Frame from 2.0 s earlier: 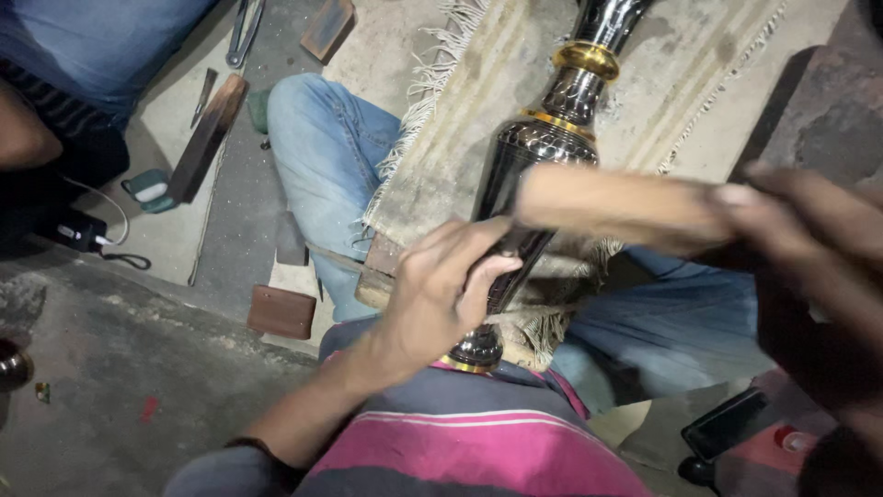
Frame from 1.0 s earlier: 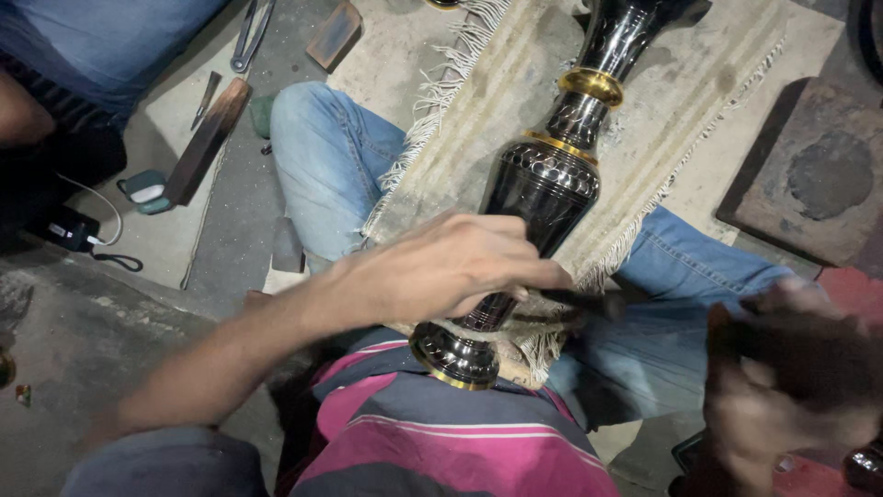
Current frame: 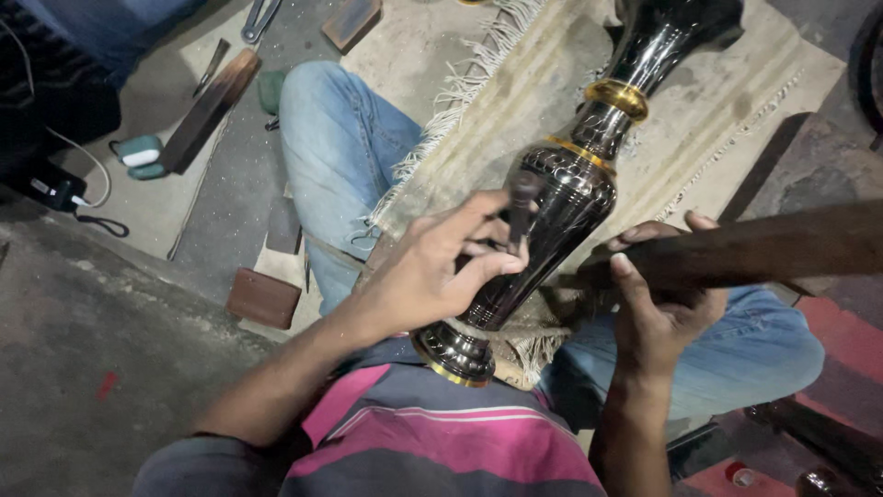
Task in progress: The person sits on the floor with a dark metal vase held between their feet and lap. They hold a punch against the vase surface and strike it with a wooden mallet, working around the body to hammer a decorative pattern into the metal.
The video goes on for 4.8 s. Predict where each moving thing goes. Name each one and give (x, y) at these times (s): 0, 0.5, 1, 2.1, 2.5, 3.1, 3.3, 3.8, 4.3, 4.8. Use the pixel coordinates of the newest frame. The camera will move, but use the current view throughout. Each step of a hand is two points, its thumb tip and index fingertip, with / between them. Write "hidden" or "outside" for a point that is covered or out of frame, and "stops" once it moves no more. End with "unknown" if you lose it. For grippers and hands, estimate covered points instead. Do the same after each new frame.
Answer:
dark metal punch: (520, 218) (586, 277) (589, 295) (473, 239) (463, 252) hidden hidden hidden hidden hidden
wooden stick mallet: (752, 253) (783, 322) (766, 316) (562, 139) (524, 197) (512, 262) (508, 277) (503, 272) (511, 242) (470, 244)
left hand: (510, 260)/(523, 205) (535, 289)/(576, 265) (534, 294)/(586, 283) (492, 265)/(487, 252) (495, 271)/(481, 256) (488, 297)/(485, 288) (482, 302)/(482, 284) (473, 291)/(481, 268) (483, 283)/(481, 279) (477, 299)/(474, 265)
right hand: (613, 259)/(684, 224) (740, 309)/(831, 291) (756, 330)/(847, 312) (662, 189)/(593, 117) (619, 204)/(553, 119) (580, 285)/(497, 215) (538, 386)/(499, 247) (613, 332)/(542, 219) (604, 292)/(537, 204) (596, 269)/(532, 186)

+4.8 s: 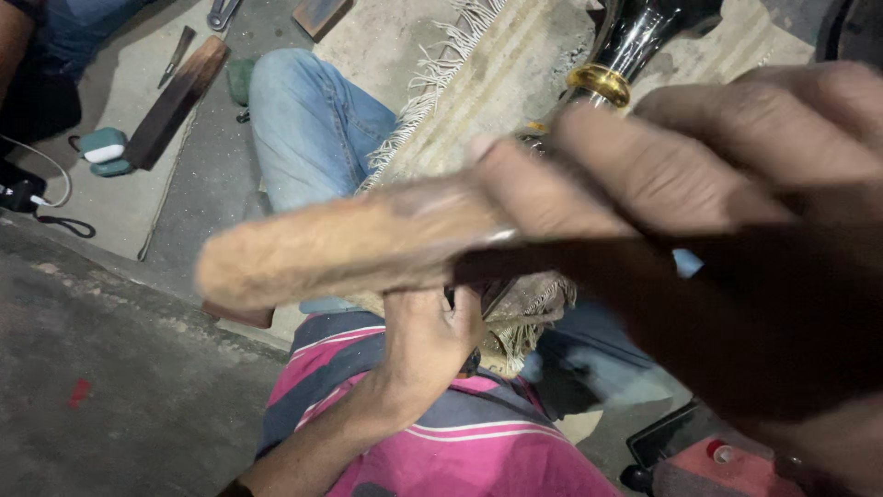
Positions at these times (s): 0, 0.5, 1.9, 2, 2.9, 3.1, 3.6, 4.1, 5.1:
black metal vase with gold rings: (559, 138) (559, 138) (559, 138) (559, 138) (534, 175) stops
dark metal punch: hidden (470, 250) (573, 262) (571, 264) (491, 33) (436, 152) (431, 236) (430, 245) (469, 247)
wooden stick mallet: (441, 228) (601, 152) (791, 245) (706, 254) (615, 153) (726, 223) (577, 167) (432, 179) (521, 177)
left hand: (458, 289)/(453, 254) (488, 267)/(482, 256) (505, 283)/(543, 255) (506, 280)/(546, 256) (526, 53)/(517, 29) (469, 197)/(451, 147) (473, 256)/(452, 239) (470, 264)/(445, 246) (478, 265)/(465, 258)
right hand: (572, 250)/(502, 164) (731, 193)/(699, 113) (696, 252)/(760, 220) (693, 251)/(760, 222) (555, 221)/(600, 190) (624, 215)/(674, 193) (639, 204)/(631, 155) (555, 211)/(446, 124) (619, 160)/(569, 109)

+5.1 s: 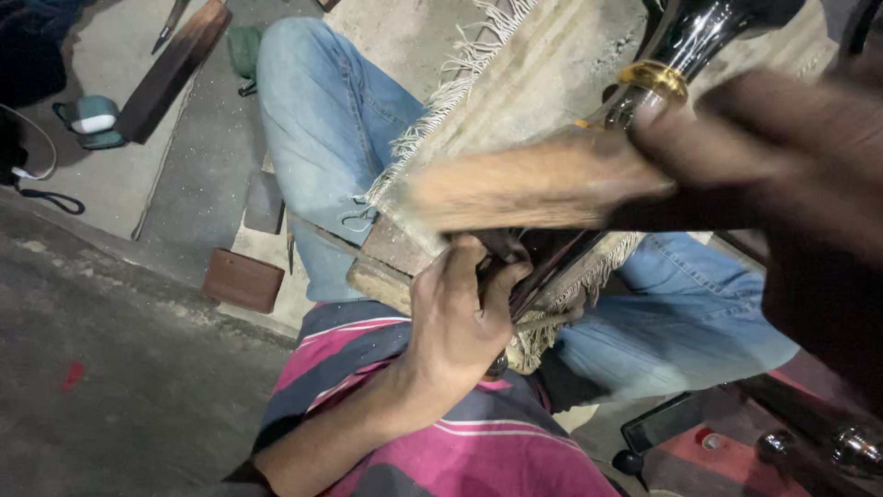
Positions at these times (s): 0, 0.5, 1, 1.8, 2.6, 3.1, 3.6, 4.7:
dark metal punch: (502, 246) (516, 239) (566, 241) (625, 296) (604, 358) (550, 229) (555, 240) (510, 251)
wooden stick mallet: (579, 179) (726, 120) (726, 209) (820, 330) (764, 417) (754, 277) (670, 190) (607, 184)
left hand: (510, 264)/(499, 257) (519, 267)/(515, 236) (521, 280)/(555, 226) (535, 304)/(601, 272) (559, 322)/(615, 340) (526, 268)/(533, 236) (517, 264)/(543, 230) (507, 268)/(512, 260)
right hand: (691, 168)/(643, 110) (764, 184)/(740, 124) (743, 272)/(798, 159) (726, 284)/(841, 280) (697, 332)/(737, 342) (678, 291)/(755, 258) (726, 240)/(746, 197) (701, 213)/(682, 128)

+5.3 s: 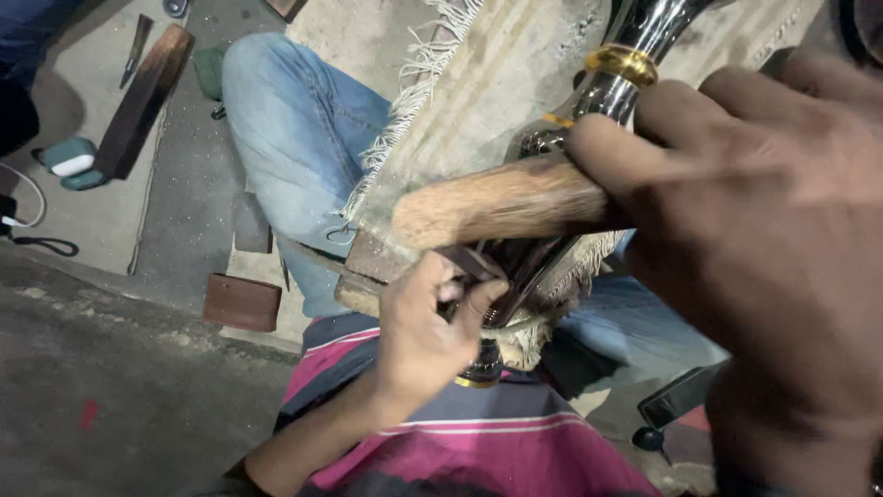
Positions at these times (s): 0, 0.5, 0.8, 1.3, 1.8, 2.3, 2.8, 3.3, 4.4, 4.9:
dark metal punch: (468, 262) (554, 250) (574, 294) (560, 311) (526, 270) (485, 227) (445, 239) (539, 251) (563, 337) (539, 363)
wooden stick mallet: (545, 197) (755, 273) (764, 307) (832, 349) (667, 232) (612, 131) (407, 76) (612, 140) (804, 358) (795, 411)
left hand: (496, 282)/(478, 272) (512, 273)/(550, 232) (497, 269)/(577, 269) (491, 284)/(562, 291) (497, 273)/(531, 236) (488, 261)/(486, 252) (477, 267)/(466, 250) (512, 286)/(514, 250) (487, 301)/(572, 320) (477, 314)/(541, 337)
right hand: (640, 191)/(612, 138) (611, 276)/(643, 257) (704, 294)/(744, 288) (743, 318)/(785, 315) (729, 281)/(726, 225) (690, 192)/(680, 110) (551, 148)/(549, 68) (678, 216)/(670, 111) (728, 301)/(770, 296) (737, 307)/(755, 325)

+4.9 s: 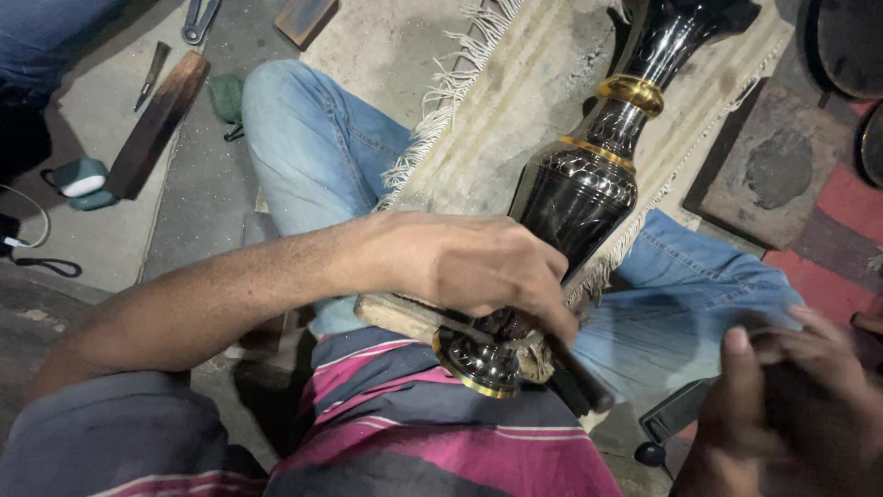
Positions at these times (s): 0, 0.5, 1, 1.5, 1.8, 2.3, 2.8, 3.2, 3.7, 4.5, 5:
dark metal punch: (573, 367) (506, 204) (469, 218) (461, 227) (457, 234) (456, 233) (468, 225) (483, 222) (489, 225) (509, 225) (552, 228)
wooden stick mallet: (807, 407) (757, 310) (801, 123) (512, 99) (409, 105) (445, 166) (434, 108) (459, 66) (515, 102) (616, 116) (702, 165)
left hand: (509, 323)/(572, 342) (525, 254)/(522, 213) (513, 245)/(486, 227) (508, 243)/(484, 231) (509, 243)/(481, 235) (512, 248)/(480, 234) (516, 243)/(489, 226) (525, 251)/(511, 233) (521, 253)/(513, 233) (515, 257)/(531, 234) (535, 260)/(549, 230)
right hand: (745, 313)/(764, 328) (652, 272)/(699, 260) (681, 211)/(760, 158) (625, 90)/(561, 9) (559, 92)/(463, 7) (532, 134)/(497, 77) (579, 127)/(525, 34) (635, 105)/(581, 16) (690, 109)/(627, 39) (768, 143)/(743, 58) (786, 204)/(807, 117)

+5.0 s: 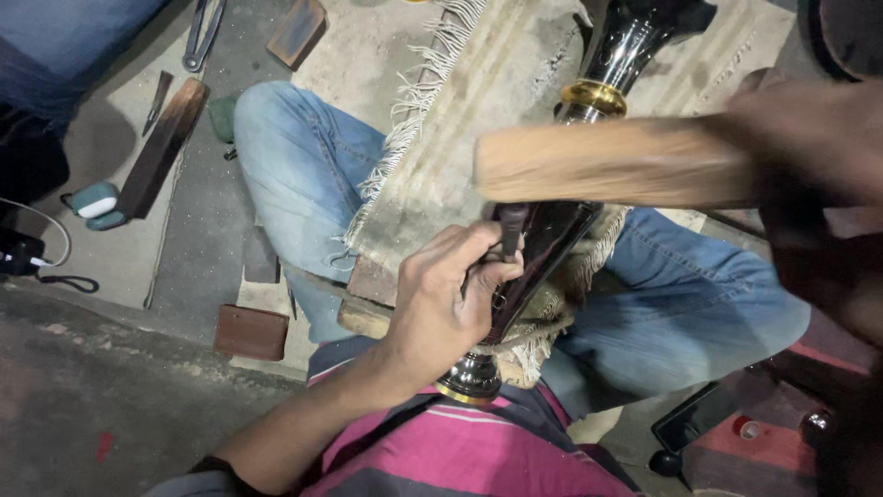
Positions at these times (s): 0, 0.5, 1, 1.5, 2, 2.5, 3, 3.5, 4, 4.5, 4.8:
black metal vase with gold rings: (550, 210) (550, 210) (550, 210) (550, 210) (550, 210) (550, 205) (556, 204) (553, 201) (544, 195) stops
dark metal punch: (510, 232) (553, 253) (559, 282) (571, 291) (373, 193) (481, 35) (517, 23) (492, 21) (482, 18) (460, 27) (495, 184)
wooden stick mallet: (655, 163) (842, 194) (685, 267) (710, 274) (731, 321) (650, 183) (631, 158) (631, 142) (627, 131) (652, 127) (756, 222)
left hand: (497, 264)/(505, 233) (496, 274)/(532, 246) (493, 289)/(556, 271) (490, 291)/(549, 275) (410, 229)/(405, 199) (533, 69)/(510, 19) (563, 50)/(545, 4) (534, 43)/(518, 2) (517, 48)/(503, 11) (515, 50)/(494, 18) (510, 226)/(505, 166)
right hand: (743, 199)/(752, 109) (765, 245)/(823, 157) (710, 262)/(754, 234) (707, 268)/(763, 246) (646, 326)/(685, 302) (581, 250)/(612, 238) (555, 251)/(592, 192) (557, 246)/(592, 169) (553, 245)/(583, 175) (573, 225)/(629, 157) (604, 220)/(682, 183)

